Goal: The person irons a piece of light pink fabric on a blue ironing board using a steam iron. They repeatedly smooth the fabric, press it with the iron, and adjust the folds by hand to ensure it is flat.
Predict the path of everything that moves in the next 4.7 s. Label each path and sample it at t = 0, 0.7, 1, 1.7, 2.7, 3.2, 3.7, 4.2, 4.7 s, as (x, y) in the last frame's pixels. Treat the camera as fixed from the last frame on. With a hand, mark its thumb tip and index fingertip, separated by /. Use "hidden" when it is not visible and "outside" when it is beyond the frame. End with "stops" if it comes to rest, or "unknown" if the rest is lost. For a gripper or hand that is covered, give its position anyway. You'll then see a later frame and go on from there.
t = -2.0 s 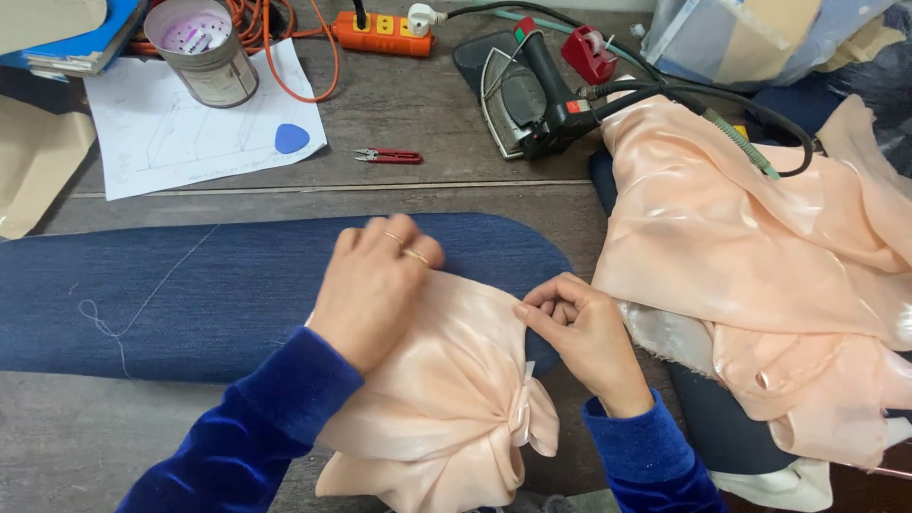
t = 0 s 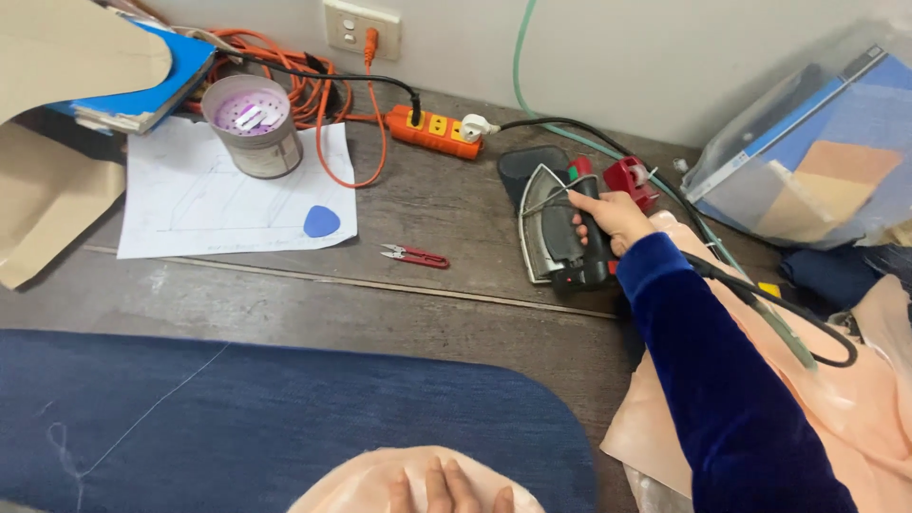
steam iron with black handle: (570, 232) outside outside outside outside outside outside outside outside
small light pink gathered fabric piece: (420, 484) outside outside outside outside outside outside outside outside
left hand: (517, 496)/(507, 485) outside/(506, 484) outside/(515, 488) outside/(478, 461) (483, 455)/(470, 451) (484, 466)/(469, 471) (467, 469)/(457, 450) (469, 468)/(464, 457) (438, 459)/(426, 453)
right hand: (566, 193)/(579, 210) (731, 408)/(749, 458) outside outside outside outside outside outside outside/(642, 497)

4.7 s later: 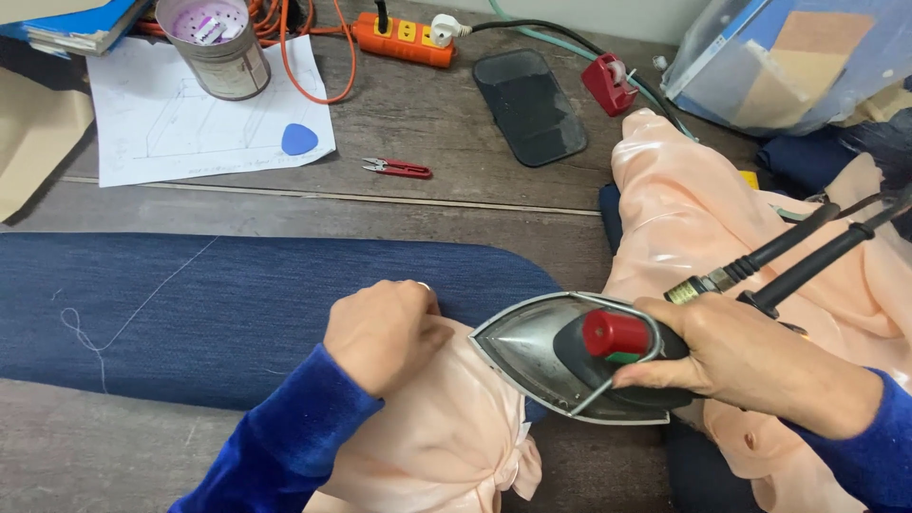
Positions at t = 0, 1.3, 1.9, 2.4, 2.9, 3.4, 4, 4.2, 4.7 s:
steam iron with black handle: (610, 356) (523, 317) (499, 309) (457, 307) (502, 310) (587, 330) (621, 261) (584, 185) (536, 128)
small light pink gathered fabric piece: (435, 425) (408, 429) (404, 432) (404, 439) (405, 430) (407, 419) (416, 401) (415, 377) (398, 365)
left hand: (435, 330)/(424, 331) (347, 339)/(334, 357) (340, 346)/(314, 368) (330, 347)/(297, 375) (329, 349)/(297, 375) (331, 347)/(299, 376) (336, 347)/(302, 376) (341, 347)/(306, 374) (353, 355)/(322, 370)
right hand: (617, 382)/(624, 344) (527, 332)/(564, 297) (505, 326)/(542, 281) (456, 324)/(488, 275) (499, 319)/(535, 286) (584, 332)/(604, 313) (606, 208)/(635, 231) (574, 137)/(596, 162) (540, 86)/(552, 100)

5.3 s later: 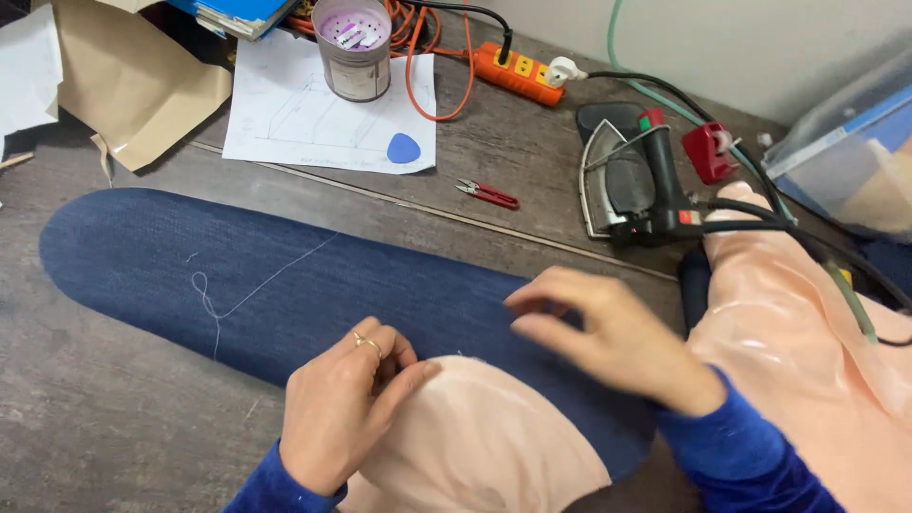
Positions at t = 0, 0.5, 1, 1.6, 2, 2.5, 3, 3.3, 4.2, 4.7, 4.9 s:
small light pink gathered fabric piece: (470, 445) outside outside outside outside outside (474, 482) (473, 500) stops
left hand: (432, 364)/(403, 377) (478, 448)/(454, 452) (421, 470)/(428, 467) outside/(427, 496) outside (418, 484)/(425, 482) (383, 409)/(398, 406) (384, 460)/(383, 460) (392, 447)/(389, 452) (385, 443)/(383, 444) (363, 448)/(388, 459)
right hand: (518, 327)/(506, 311) (508, 476)/(504, 467) (599, 511)/(590, 500) (601, 505)/(589, 497) (614, 493)/(604, 487) (609, 470)/(601, 465) (599, 443)/(590, 437) stops

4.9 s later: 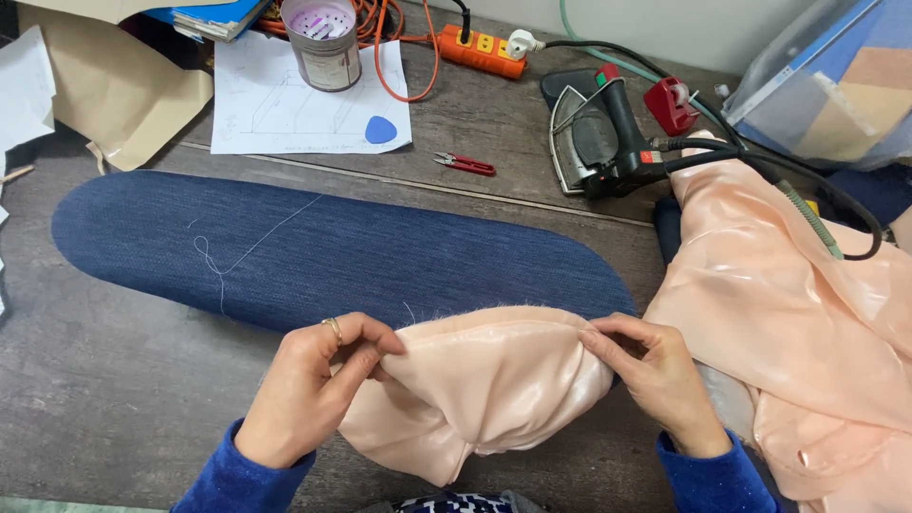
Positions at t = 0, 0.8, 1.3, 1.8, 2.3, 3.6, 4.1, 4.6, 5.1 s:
left hand: (373, 347)/(397, 354) (397, 361)/(395, 361) (399, 353)/(395, 361) (396, 347)/(390, 347) (400, 355)/(417, 347) (372, 339)/(401, 324) (390, 360)/(387, 367) (401, 359)/(398, 355) (404, 355)/(408, 363)

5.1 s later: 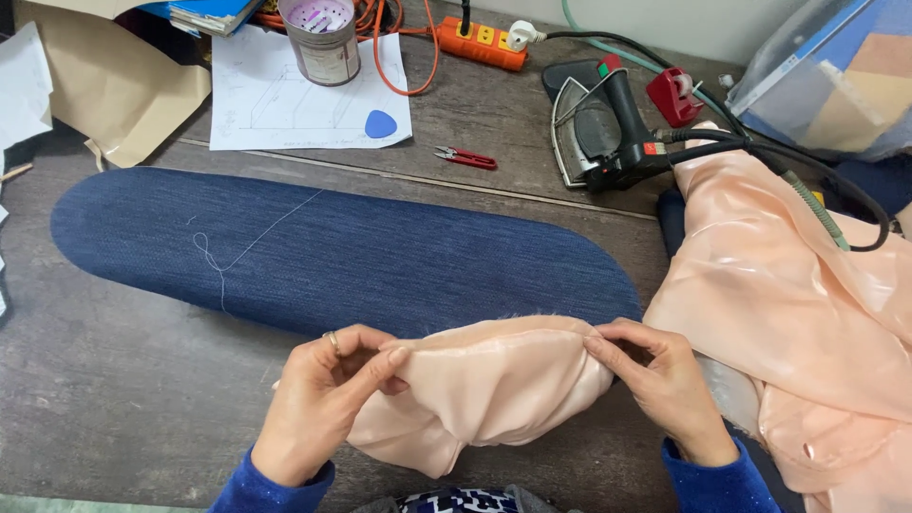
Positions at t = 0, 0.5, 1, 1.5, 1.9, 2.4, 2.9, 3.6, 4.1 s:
small light pink gathered fabric piece: (480, 389) (488, 387) (491, 385) (499, 381) (494, 383) (498, 380) (496, 387) (502, 363) (476, 357)
left hand: (402, 354)/(405, 362) (480, 345)/(461, 320) (459, 335)/(469, 318) (499, 329)/(488, 333) (453, 320)/(458, 336) (495, 335)/(498, 323) (519, 343)/(504, 339) (516, 280)/(513, 276) (526, 353)/(530, 302)
right hand: (588, 345)/(582, 345) (583, 344)/(579, 351) (591, 352)/(580, 353) (597, 358)/(589, 371) (586, 358)/(574, 364) (583, 349)/(569, 356) (580, 354)/(573, 364) (571, 335)/(593, 327) (599, 341)/(576, 323)

